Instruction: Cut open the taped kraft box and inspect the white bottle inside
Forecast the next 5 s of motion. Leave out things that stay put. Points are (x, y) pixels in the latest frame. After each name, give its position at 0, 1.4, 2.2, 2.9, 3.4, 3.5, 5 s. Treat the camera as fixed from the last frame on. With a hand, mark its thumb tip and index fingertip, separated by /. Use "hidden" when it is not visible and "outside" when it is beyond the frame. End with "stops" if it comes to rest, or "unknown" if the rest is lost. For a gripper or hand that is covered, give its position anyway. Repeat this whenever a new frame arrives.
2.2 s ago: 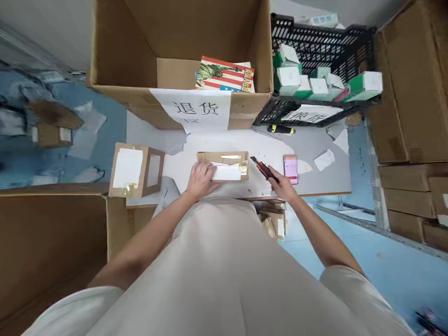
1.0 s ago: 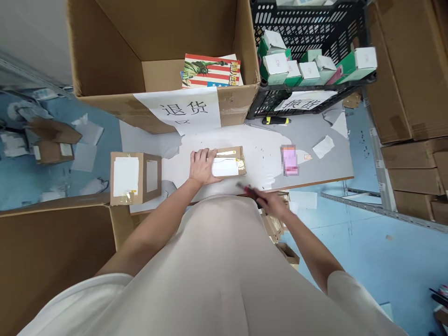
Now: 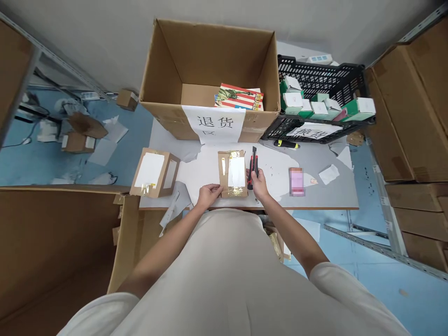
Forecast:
left hand: (222, 188)/(221, 188) (230, 190)/(225, 161) (231, 188)/(225, 161) (232, 190)/(225, 162) (232, 188)/(225, 162) (232, 188)/(225, 161) (215, 193)/(205, 181)

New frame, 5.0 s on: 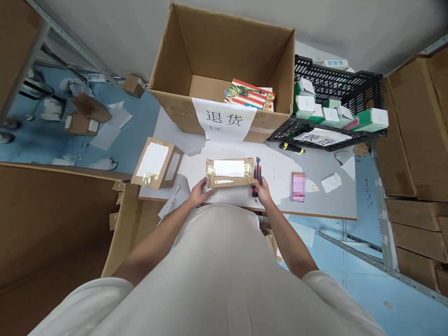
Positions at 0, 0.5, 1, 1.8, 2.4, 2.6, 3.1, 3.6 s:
red and black utility knife: (257, 176) (257, 178) (258, 188) (261, 169) (226, 173) (227, 174) (268, 179) (268, 186)
left hand: (216, 190)/(207, 177) (212, 180)/(213, 179) (212, 195)/(213, 185) (222, 190)/(225, 182) (217, 187)/(226, 183) (217, 187)/(226, 183) (217, 186)/(226, 183) (232, 192)/(232, 164)
right hand: (255, 179)/(254, 177) (256, 182)/(255, 180) (256, 190)/(256, 190) (259, 177)/(259, 171) (236, 177)/(221, 171) (238, 178)/(222, 170) (287, 185)/(266, 176) (272, 194)/(272, 181)

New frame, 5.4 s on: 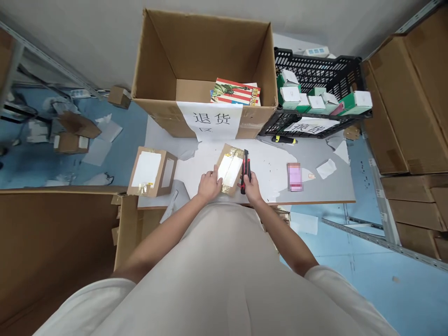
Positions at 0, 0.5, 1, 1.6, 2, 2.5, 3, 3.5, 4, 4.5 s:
red and black utility knife: hidden (250, 175) (257, 175) (262, 167) (262, 166) (261, 166) (262, 173) (270, 188) (265, 183) (243, 185)
left hand: (222, 179)/(217, 166) (220, 176)/(215, 159) (214, 163)/(209, 158) (227, 185)/(222, 158) (230, 186)/(226, 159) (229, 186)/(227, 160) (229, 187)/(227, 160) (230, 187)/(227, 160) (224, 195)/(224, 179) (217, 197)/(222, 184)

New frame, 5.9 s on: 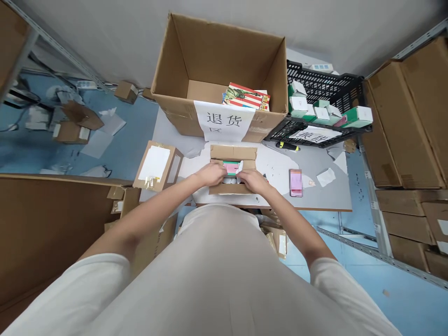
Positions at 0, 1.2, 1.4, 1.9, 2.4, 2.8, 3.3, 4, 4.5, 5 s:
small taped kraft box: (233, 171) (235, 168) (234, 167) (234, 166) (234, 167) (231, 163) (232, 154) stops
green and white product carton: (232, 168) (229, 165) (234, 165) (234, 166) (231, 168) (240, 163) (230, 189) (221, 190) (222, 188) (225, 189)
left hand: (222, 177)/(225, 178) (222, 186)/(213, 161) (222, 186)/(213, 162) (222, 186)/(213, 163) (221, 185)/(211, 163) (221, 182)/(221, 179) (217, 174)/(222, 163) (224, 201)/(223, 179) stops
right hand: (243, 180)/(237, 180) (236, 166)/(237, 165) (222, 170)/(216, 166) (220, 171)/(216, 167) (236, 176)/(231, 164) (243, 169)/(243, 160) (238, 199)/(236, 190) (224, 201)/(217, 190) (228, 196)/(224, 188) (238, 192)/(230, 190)

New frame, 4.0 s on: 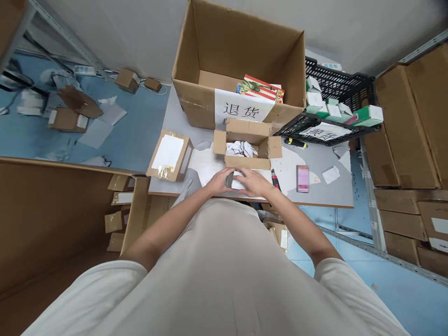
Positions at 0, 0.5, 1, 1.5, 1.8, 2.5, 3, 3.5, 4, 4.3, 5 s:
green and white product carton: (237, 181) (237, 179) (240, 180) (241, 179) (241, 181) (241, 182) (246, 178) (274, 174) stops
white bottle with steel cap: hidden hidden hidden hidden (241, 181) (241, 181) (265, 160) (280, 129) (273, 131) (273, 135) (277, 136)
left hand: (238, 192)/(238, 171) (236, 190)/(237, 171) (238, 191)/(238, 171) (236, 188)/(238, 169) (236, 191)/(237, 167) (234, 189)/(239, 171) (242, 197)/(233, 164) (261, 162)/(265, 154) (257, 159)/(258, 154) (244, 152)/(268, 166) (251, 157)/(262, 157)
right hand: (239, 192)/(233, 181) (244, 187)/(240, 179) (253, 183)/(245, 182) (246, 188)/(242, 188) (247, 190)/(243, 176) (240, 182)/(237, 181) (282, 165)/(276, 148) (323, 93)/(291, 87) (301, 106)/(292, 93) (302, 103)/(291, 97) (312, 105)/(294, 99)

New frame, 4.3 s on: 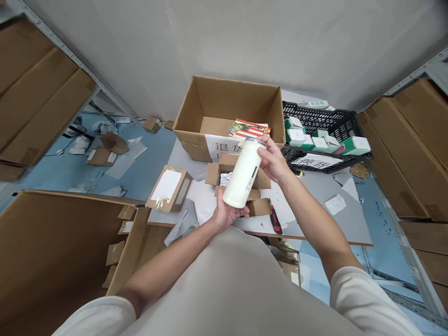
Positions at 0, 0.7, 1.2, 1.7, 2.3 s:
white bottle with steel cap: (244, 173) (248, 174) (260, 173) (273, 205) (254, 208)
left hand: (221, 188)/(247, 200) (227, 192)/(243, 191) (241, 213)/(238, 185) (250, 230)/(247, 206) (243, 222)/(239, 197)
right hand: (259, 149)/(256, 142) (268, 150)/(259, 143) (277, 163)/(280, 152) (288, 204)/(296, 194) (261, 216)/(266, 202)

